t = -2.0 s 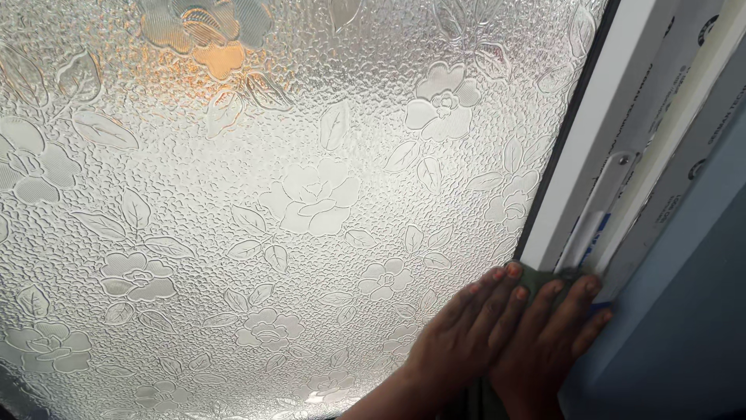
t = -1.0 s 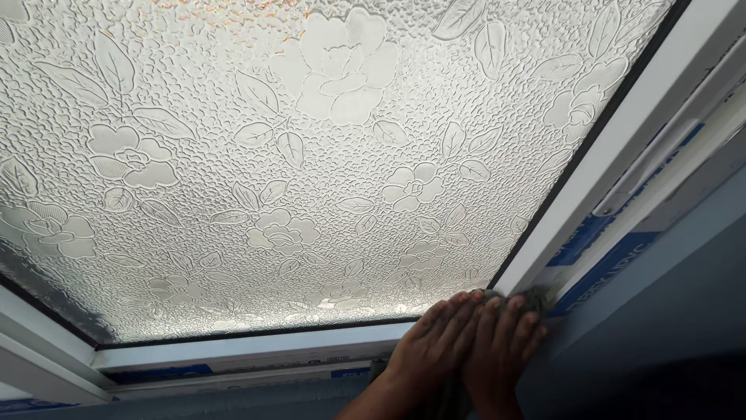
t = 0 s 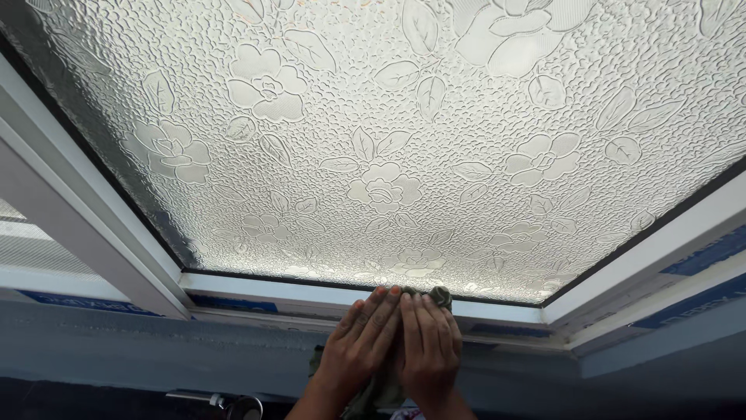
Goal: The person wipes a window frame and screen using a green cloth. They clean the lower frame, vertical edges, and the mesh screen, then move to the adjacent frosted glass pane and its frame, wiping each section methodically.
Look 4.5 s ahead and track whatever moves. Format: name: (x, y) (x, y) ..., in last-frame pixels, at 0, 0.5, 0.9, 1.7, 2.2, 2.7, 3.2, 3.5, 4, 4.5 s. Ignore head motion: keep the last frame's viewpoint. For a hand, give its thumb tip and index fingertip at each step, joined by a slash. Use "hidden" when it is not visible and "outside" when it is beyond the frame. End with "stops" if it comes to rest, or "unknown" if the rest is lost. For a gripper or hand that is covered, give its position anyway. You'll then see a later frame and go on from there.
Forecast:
green cloth: (394, 344) (299, 353) (241, 359) (241, 358) (307, 322) (387, 248) (386, 185) (355, 129) outside outside
left hand: (385, 325)/(397, 298) (294, 315)/(297, 291) (237, 318)/(220, 294) (237, 325)/(217, 298) (273, 290)/(278, 274) (344, 160)/(350, 137) (398, 194)/(390, 132) (340, 7)/outside unknown
right hand: (404, 323)/(408, 296) (311, 317)/(302, 291) (227, 317)/(209, 290) (252, 323)/(221, 293) (367, 279)/(355, 259) (479, 150)/(473, 138) (402, 185)/(426, 131) outside unknown

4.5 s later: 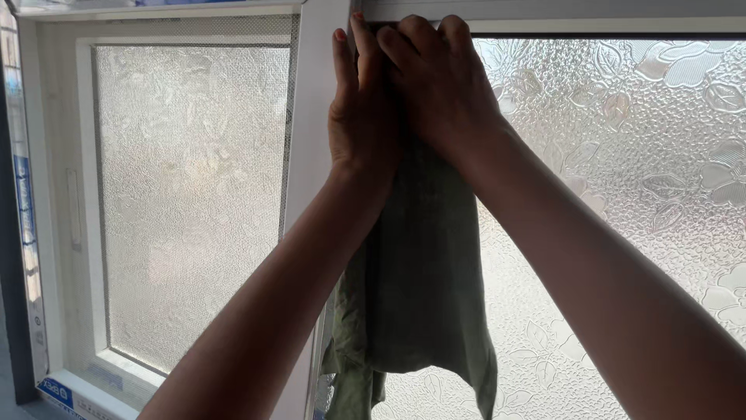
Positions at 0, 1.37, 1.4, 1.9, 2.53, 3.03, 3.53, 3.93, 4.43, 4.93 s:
green cloth: (420, 239) (484, 207) (474, 206) (393, 187) (500, 207) (716, 244) outside outside (726, 287) (551, 244)
left hand: (377, 77)/(376, 25) (454, 24)/outside (445, 26)/outside (349, 26)/outside (464, 20)/outside outside unknown
right hand: (397, 70)/(389, 59) (546, 17)/outside (546, 17)/outside (438, 18)/(426, 3) (621, 32)/outside outside outside outside (735, 149)/outside (484, 133)/(496, 62)

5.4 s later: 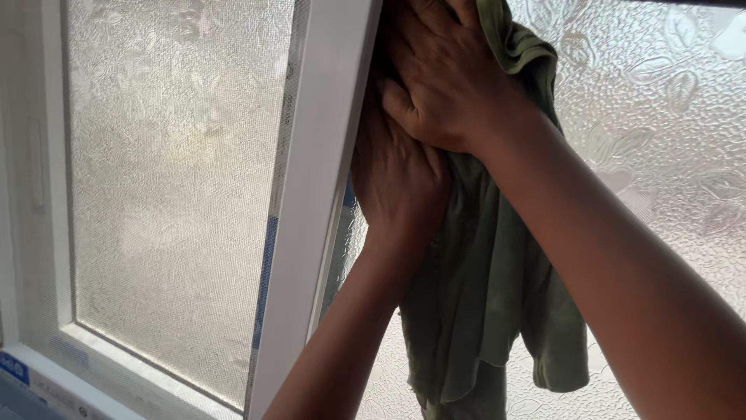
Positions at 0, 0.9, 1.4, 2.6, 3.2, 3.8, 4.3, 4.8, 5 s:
green cloth: (484, 222) (448, 350) outside outside (500, 281) (644, 294) (712, 366) outside outside
left hand: (425, 121)/(379, 73) (397, 293)/(351, 248) (382, 379)/(340, 338) (413, 410)/(361, 361) (542, 180)/(504, 93) (741, 178)/(726, 66) outside outside outside
right hand: (380, 82)/(387, 30) (349, 280)/(333, 227) (341, 377)/(321, 327) (386, 385)/(376, 334) (572, 150)/(591, 86) outside outside outside outside

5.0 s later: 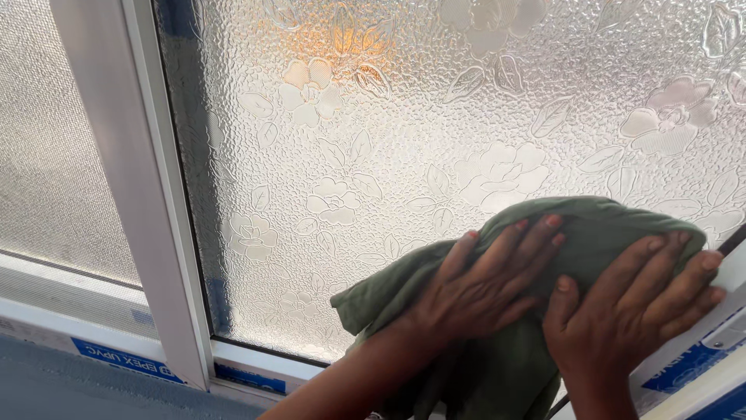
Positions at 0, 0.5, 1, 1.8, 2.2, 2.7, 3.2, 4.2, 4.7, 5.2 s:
green cloth: (525, 321) (441, 351) (319, 345) (261, 342) (450, 360) (596, 378) (586, 374) outside outside outside
white-framed sliding mesh screen: (58, 152) (58, 152) (58, 152) outside (233, 149) (446, 157) (512, 80) stops
left hand: (538, 291)/(556, 235) (433, 372)/(446, 343) (295, 357)/(294, 327) (220, 314)/(200, 280) (416, 356)/(412, 328) (567, 380)/(575, 364) (533, 381)/(545, 355) unknown
right hand: (567, 272)/(654, 236) (444, 353)/(475, 333) (337, 341)/(338, 307) (290, 316)/(278, 298) (482, 355)/(481, 337) (602, 384)/(609, 357) (642, 383)/(635, 351) unknown

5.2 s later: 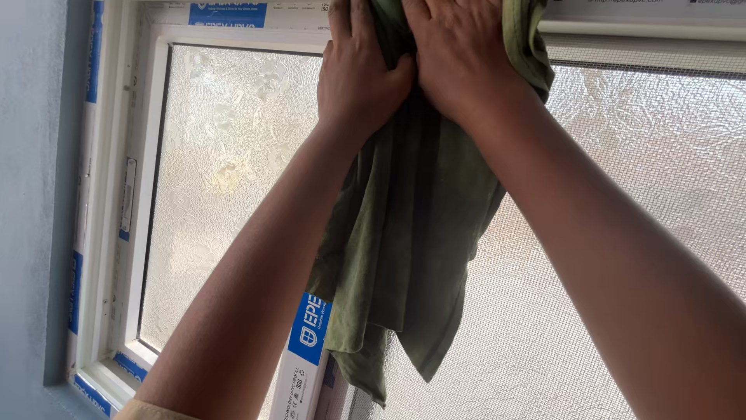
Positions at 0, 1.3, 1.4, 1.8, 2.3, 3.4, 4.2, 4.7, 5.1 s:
green cloth: (414, 192) (362, 364) (353, 392) outside outside (436, 232) (743, 333) outside outside
left hand: (400, 60)/outside (342, 304)/(292, 244) (337, 327)/(287, 268) (316, 411)/(270, 356) outside (413, 95)/(413, 36) outside outside outside

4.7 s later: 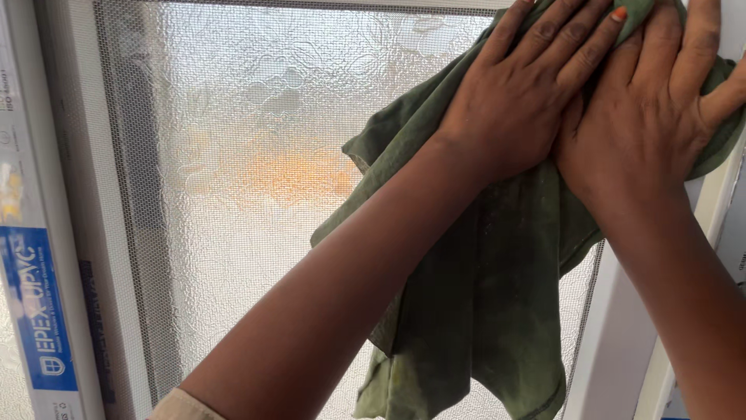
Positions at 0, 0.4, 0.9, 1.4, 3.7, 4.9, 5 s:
green cloth: (513, 210) (519, 250) (530, 391) outside (665, 248) outside outside
left hand: (570, 87)/(609, 13) (566, 150)/(603, 82) (546, 374)/(560, 321) outside outside outside outside
right hand: (596, 88)/(641, 26) (590, 154)/(632, 94) (553, 351)/(580, 316) outside (720, 61)/outside outside/(709, 408) outside

